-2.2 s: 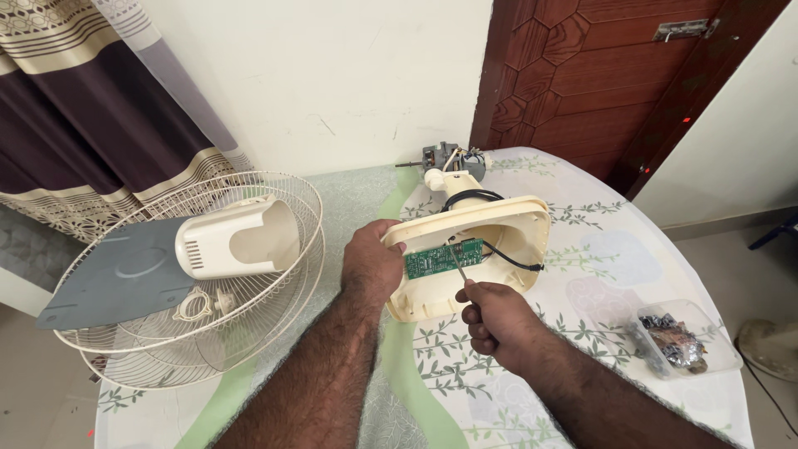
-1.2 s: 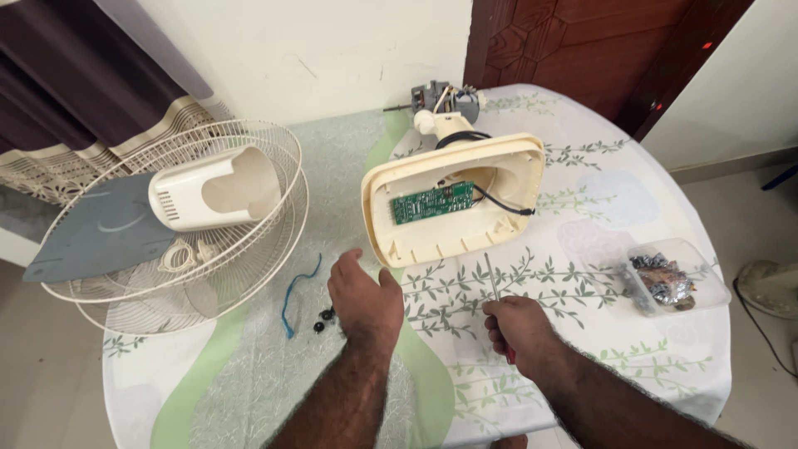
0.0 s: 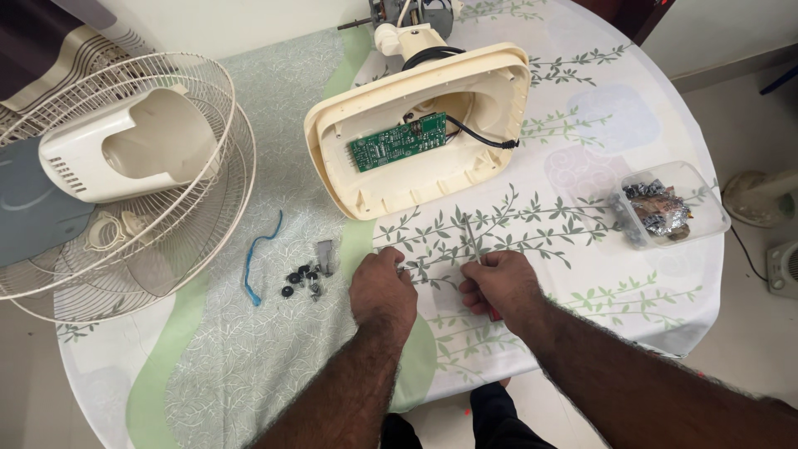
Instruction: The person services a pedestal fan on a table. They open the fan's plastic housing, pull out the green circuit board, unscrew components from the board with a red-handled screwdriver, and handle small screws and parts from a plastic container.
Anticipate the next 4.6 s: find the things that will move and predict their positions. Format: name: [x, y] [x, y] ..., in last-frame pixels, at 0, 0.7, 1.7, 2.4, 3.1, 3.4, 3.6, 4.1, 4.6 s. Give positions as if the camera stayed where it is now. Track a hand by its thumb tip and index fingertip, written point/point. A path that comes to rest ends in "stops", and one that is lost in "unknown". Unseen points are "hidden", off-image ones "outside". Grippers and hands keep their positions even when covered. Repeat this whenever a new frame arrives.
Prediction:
red-handled screwdriver: [481, 268] [483, 269] [443, 234] [446, 248] [449, 255] [450, 233] [445, 224] [436, 214] [434, 214]
left hand: [407, 275]/[400, 262] [400, 267]/[396, 267] [389, 185]/[391, 181] [395, 194]/[402, 193] [402, 187]/[407, 191] [407, 185]/[412, 174] [408, 174]/[413, 163] [409, 166]/[412, 159] [404, 172]/[413, 166]
right hand: [465, 268]/[466, 276] [465, 266]/[465, 274] [443, 245]/[439, 255] [444, 255]/[437, 264] [446, 260]/[448, 256] [445, 235]/[447, 237] [439, 220]/[440, 225] [432, 209]/[432, 215] [429, 209]/[429, 214]

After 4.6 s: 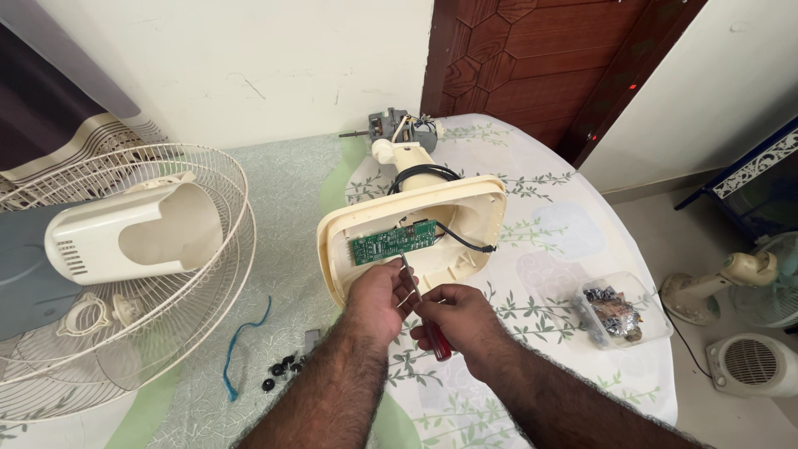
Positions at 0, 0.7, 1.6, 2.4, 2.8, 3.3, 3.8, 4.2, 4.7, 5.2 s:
left hand: [395, 268]/[402, 263] [416, 285]/[428, 287] [418, 287]/[427, 297] [432, 293]/[430, 300] [418, 286]/[423, 297] [420, 296]/[429, 296] [424, 293]/[424, 296] [413, 292]/[427, 292] [422, 287]/[428, 292] [434, 287]/[422, 300]
right hand: [420, 306]/[418, 310] [437, 293]/[423, 298] [442, 307]/[432, 316] [426, 315]/[435, 320] [442, 315]/[434, 319] [443, 299]/[427, 316] [421, 320]/[437, 322] [436, 307]/[432, 324] [428, 309]/[427, 327] [419, 313]/[423, 334]

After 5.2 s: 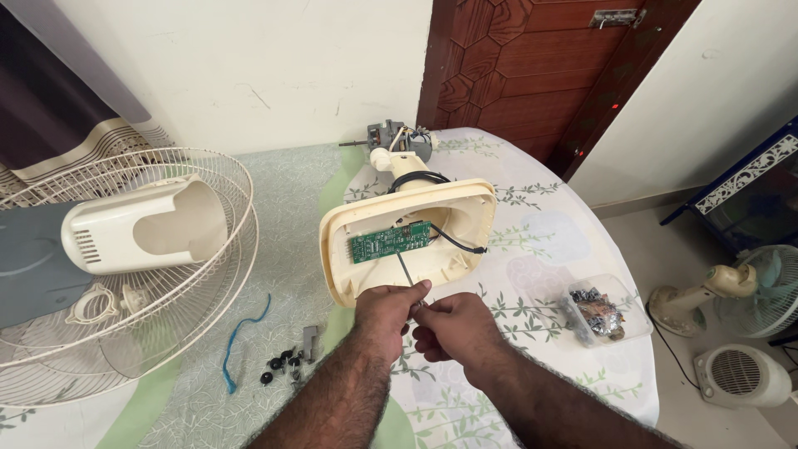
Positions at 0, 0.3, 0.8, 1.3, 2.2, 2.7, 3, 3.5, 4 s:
red-handled screwdriver: [420, 301] [419, 300] [420, 299] [414, 297] [412, 286] [413, 285] [413, 290] [454, 337] [472, 373]
left hand: [428, 285]/[417, 298] [411, 288]/[419, 294] [415, 286]/[421, 289] [366, 292]/[360, 305] [346, 270]/[337, 276] [346, 270]/[338, 275] [347, 268]/[340, 276] [365, 316]/[331, 325] [376, 365]/[377, 358]
right hand: [414, 308]/[418, 329] [430, 306]/[418, 319] [434, 300]/[423, 306] [411, 305]/[407, 320] [412, 293]/[410, 312] [418, 283]/[411, 303] [416, 293]/[405, 310] [447, 330]/[442, 337] [453, 355]/[453, 367]

